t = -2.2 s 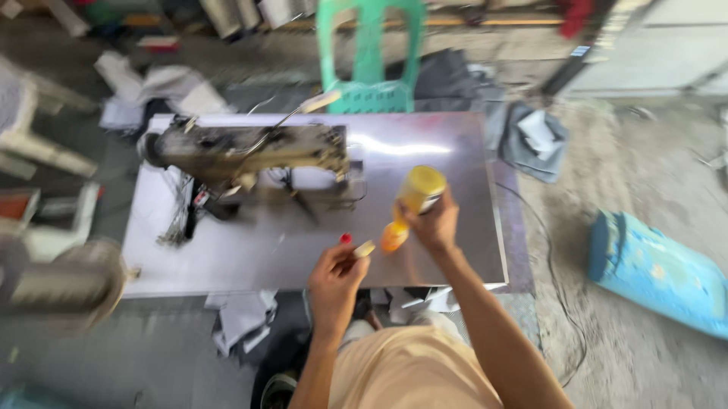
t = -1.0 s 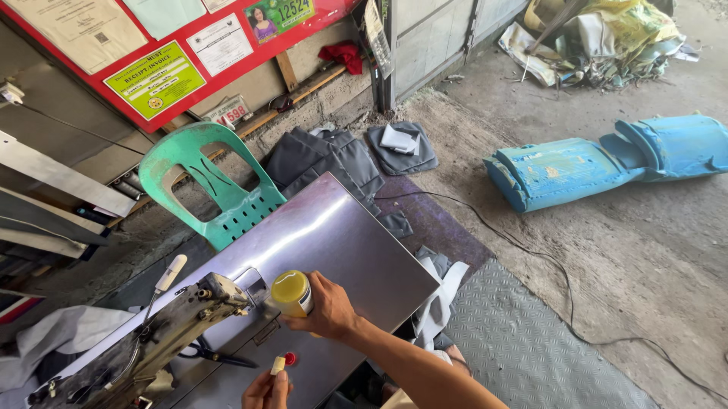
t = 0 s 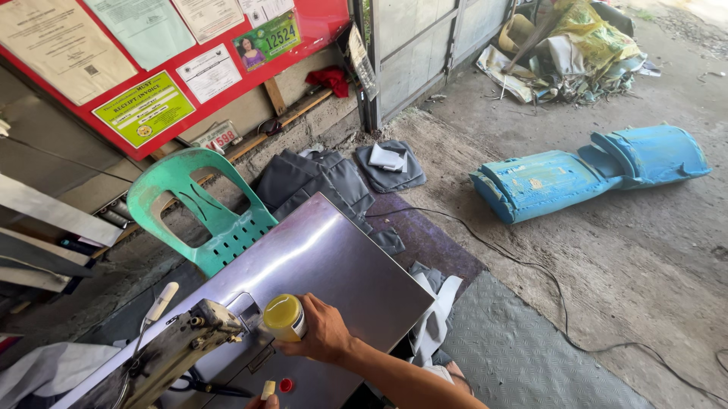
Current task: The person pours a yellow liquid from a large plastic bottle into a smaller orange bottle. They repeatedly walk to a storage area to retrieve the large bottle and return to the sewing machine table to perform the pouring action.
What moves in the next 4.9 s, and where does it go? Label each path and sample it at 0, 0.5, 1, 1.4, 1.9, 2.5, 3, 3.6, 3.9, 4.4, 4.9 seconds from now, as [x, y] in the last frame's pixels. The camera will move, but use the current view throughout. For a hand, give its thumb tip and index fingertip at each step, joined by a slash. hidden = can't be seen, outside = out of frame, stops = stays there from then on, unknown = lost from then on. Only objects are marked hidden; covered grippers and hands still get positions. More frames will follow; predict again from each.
small cream bottle cap: [268, 390] [266, 387] [262, 393] [263, 397] [263, 400] [263, 403] [270, 397] [274, 394] [271, 396] [273, 394] [274, 391]
left hand: [281, 387]/[274, 387] [274, 388]/[265, 390] [266, 403]/[257, 401] [268, 405]/[259, 404] [269, 407]/[259, 407] outside/[258, 408] [272, 407]/[266, 403] [276, 404]/[270, 399] [273, 404]/[268, 400] [274, 403]/[269, 399] [277, 400]/[269, 394]

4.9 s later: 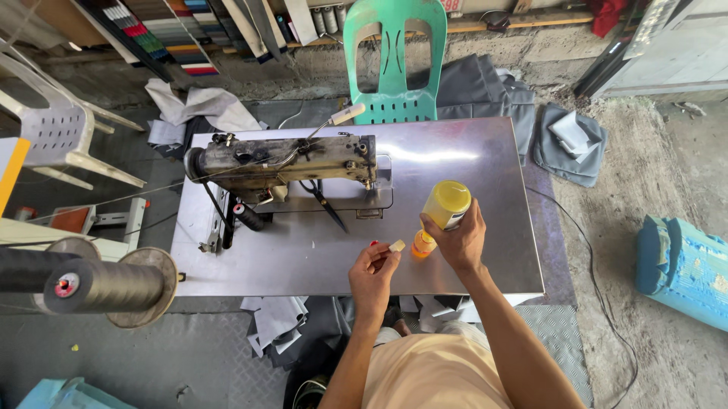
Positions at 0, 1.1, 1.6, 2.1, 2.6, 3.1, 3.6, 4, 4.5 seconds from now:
small cream bottle cap: [397, 245] [398, 249] [398, 250] [401, 251] [401, 250] [400, 250] [401, 252] [417, 257] hidden
left hand: [397, 254]/[390, 245] [397, 256]/[392, 249] [397, 257]/[391, 249] [398, 258]/[393, 251] [400, 257]/[395, 251] [399, 258]/[393, 251] [400, 260]/[394, 252] [416, 263]/[410, 256] [439, 272]/[435, 257]
right hand: [422, 216]/[452, 200] [421, 217]/[452, 204] [422, 218]/[454, 201] [423, 218]/[454, 198] [424, 216]/[456, 196] [425, 215]/[454, 195] [426, 214]/[454, 193] [424, 213]/[454, 194] [428, 215]/[465, 190]

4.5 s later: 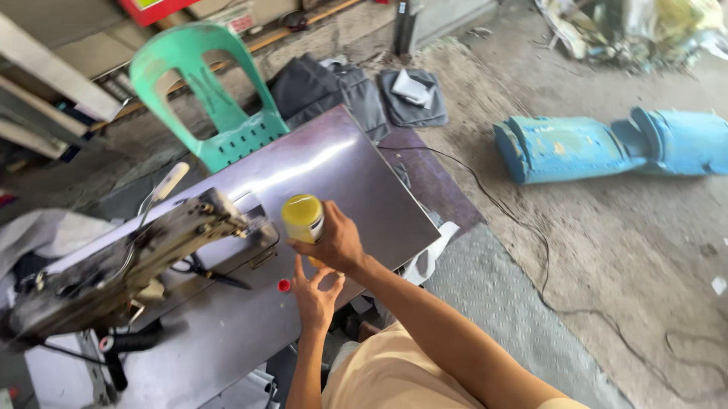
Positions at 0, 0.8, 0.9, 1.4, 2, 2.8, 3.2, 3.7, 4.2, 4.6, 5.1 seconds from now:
left hand: [342, 280]/[331, 268] [348, 267]/[334, 256] [345, 267]/[336, 258] [343, 270]/[336, 267] [338, 272]/[332, 266] [342, 274]/[328, 256] [342, 265]/[321, 245] [333, 257]/[316, 250] [334, 254]/[315, 243] stops

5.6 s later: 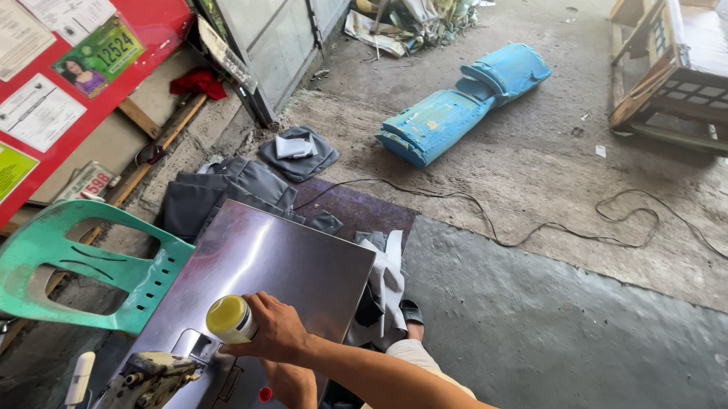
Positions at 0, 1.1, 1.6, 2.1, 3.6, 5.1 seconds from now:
large yellow plastic bottle: [231, 320] [233, 320] [234, 321] [234, 321] [233, 320] [317, 280]
small cream bottle cap: hidden hidden hidden hidden [301, 340] [289, 360]
left hand: [285, 338]/[265, 340] [295, 339]/[261, 341] [288, 339]/[256, 342] [289, 338]/[256, 341] [306, 347]/[296, 345] [295, 365]/[284, 360]
right hand: [224, 355]/[237, 301] [226, 354]/[241, 301] [227, 354]/[239, 301] [227, 354]/[240, 302] [224, 348]/[236, 313] [324, 256]/[312, 277]

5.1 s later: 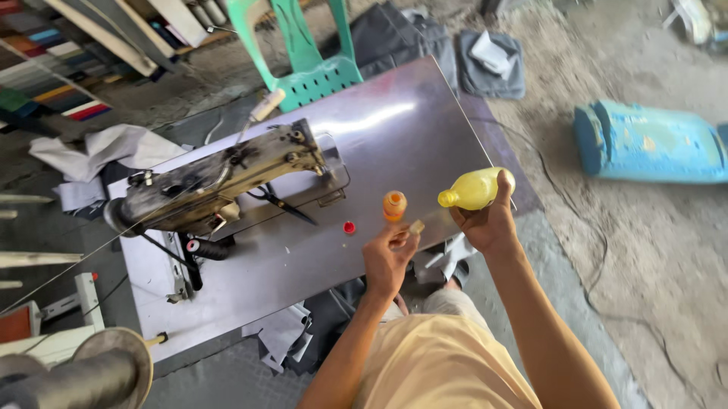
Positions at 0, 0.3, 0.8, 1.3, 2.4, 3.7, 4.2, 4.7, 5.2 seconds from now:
large yellow plastic bottle: [477, 189] [501, 218] [633, 304] outside outside outside hidden outside outside
small cream bottle cap: [416, 227] [465, 232] [581, 299] outside outside outside hidden hidden outside
left hand: [419, 235]/[411, 224] [464, 243]/[457, 228] [572, 302]/[577, 289] outside outside outside unknown
right hand: [508, 175]/[471, 183] [536, 206]/[494, 209] [672, 311]/[630, 296] outside outside outside unknown

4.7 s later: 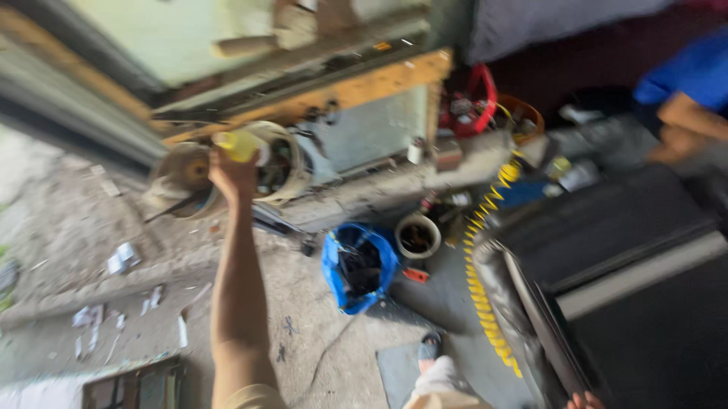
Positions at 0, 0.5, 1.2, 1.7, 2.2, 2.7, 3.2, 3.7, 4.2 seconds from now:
large yellow plastic bottle: [242, 148] [364, 212] [416, 245] [405, 211] [411, 212] hidden hidden hidden hidden
small cream bottle cap: [220, 139] [320, 177] [419, 215] hidden hidden hidden hidden hidden hidden
large yellow plastic bottle with amber liquid: [559, 168] [559, 168] [559, 168] [559, 168] [559, 168] [559, 168] [561, 174] [599, 166] [673, 269]
left hand: [259, 150]/[227, 142] [428, 209]/[406, 185] [425, 237]/[428, 241] [409, 222]/[398, 212] [412, 219]/[405, 210] [413, 219]/[410, 214] [418, 215]/[417, 212] [451, 197]/[448, 190] [588, 211]/[589, 202]

